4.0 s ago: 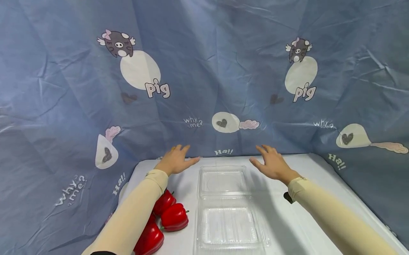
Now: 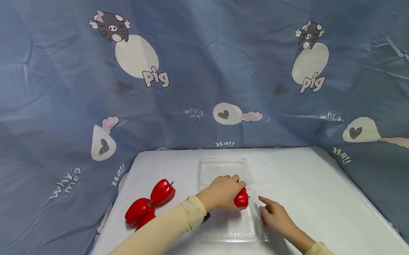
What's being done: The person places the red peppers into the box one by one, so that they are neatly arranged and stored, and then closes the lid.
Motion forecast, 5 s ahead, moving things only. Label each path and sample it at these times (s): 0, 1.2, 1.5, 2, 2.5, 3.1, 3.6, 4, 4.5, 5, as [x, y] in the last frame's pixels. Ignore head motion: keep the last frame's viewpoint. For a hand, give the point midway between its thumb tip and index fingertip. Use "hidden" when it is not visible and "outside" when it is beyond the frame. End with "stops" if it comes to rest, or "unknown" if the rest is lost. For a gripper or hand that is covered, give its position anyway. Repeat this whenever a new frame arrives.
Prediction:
red bell pepper: [162, 193] [162, 193] [162, 193] [162, 193] [162, 193] [162, 187] [171, 178] [181, 178] [194, 180] [206, 184]
left hand: [236, 198] [239, 202] [226, 193] [191, 181] [162, 188] [163, 186] [170, 178] [179, 179] [192, 181] [204, 185]

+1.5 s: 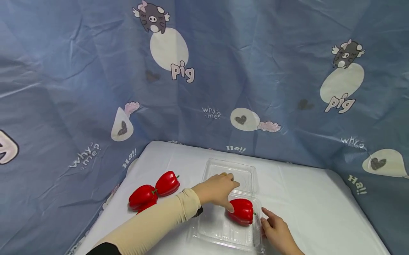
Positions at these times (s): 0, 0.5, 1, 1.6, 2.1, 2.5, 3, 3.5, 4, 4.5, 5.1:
red bell pepper: [167, 183] [167, 183] [167, 183] [170, 180] [181, 174] [191, 176] [203, 181] [215, 186] [217, 197] [220, 202] [220, 205]
left hand: [232, 198] [199, 180] [169, 181] [170, 179] [179, 173] [188, 175] [200, 180] [211, 186] [215, 197] [217, 202] [216, 206]

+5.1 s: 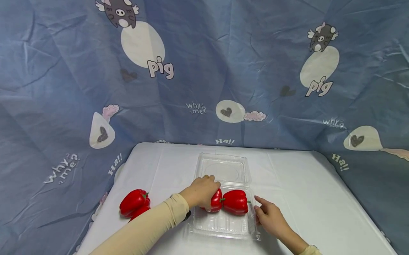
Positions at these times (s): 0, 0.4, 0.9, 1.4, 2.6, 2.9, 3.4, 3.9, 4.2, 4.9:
red bell pepper: [134, 203] [134, 203] [134, 203] hidden [137, 200] [138, 200] [137, 195] [145, 189] [154, 185] [180, 189]
left hand: [209, 201] [209, 199] [199, 190] [178, 181] [135, 198] [136, 204] [136, 199] [144, 193] [152, 189] [178, 193]

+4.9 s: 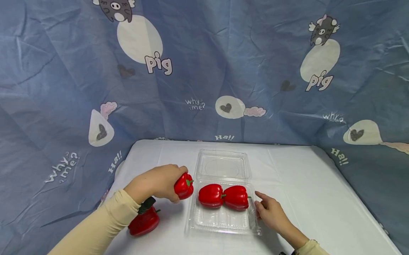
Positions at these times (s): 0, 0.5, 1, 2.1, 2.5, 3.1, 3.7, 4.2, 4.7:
red bell pepper: [181, 186] [203, 188] [221, 195] [238, 215] stops
left hand: [178, 190] [198, 190] [216, 196] [239, 218] [240, 220] [243, 223] [240, 213] [212, 189] [172, 182]

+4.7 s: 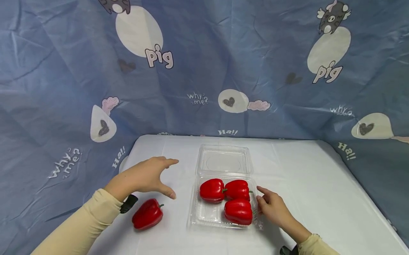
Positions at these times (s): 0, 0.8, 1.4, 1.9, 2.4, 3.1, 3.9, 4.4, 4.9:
red bell pepper: [148, 215] [148, 215] [149, 213] [150, 212] [159, 202] [182, 187] [214, 202] [215, 210] [213, 211]
left hand: [174, 179] [151, 204] [152, 214] [153, 214] [161, 204] [181, 192] [213, 206] [217, 210] [214, 212]

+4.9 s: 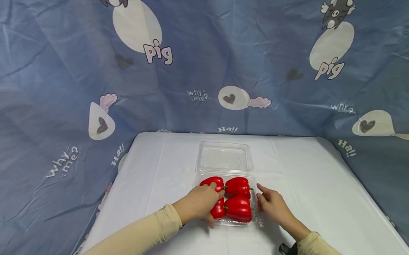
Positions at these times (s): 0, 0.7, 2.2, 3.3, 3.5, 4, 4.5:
clear plastic box with hinged lid: [224, 183] [224, 183] [224, 180] [226, 196] stops
left hand: [215, 210] [216, 212] [199, 141] [192, 178] [191, 188] [190, 198] [189, 221]
right hand: [252, 189] [253, 187] [249, 162] [261, 188] [257, 200] [257, 207] [259, 225]

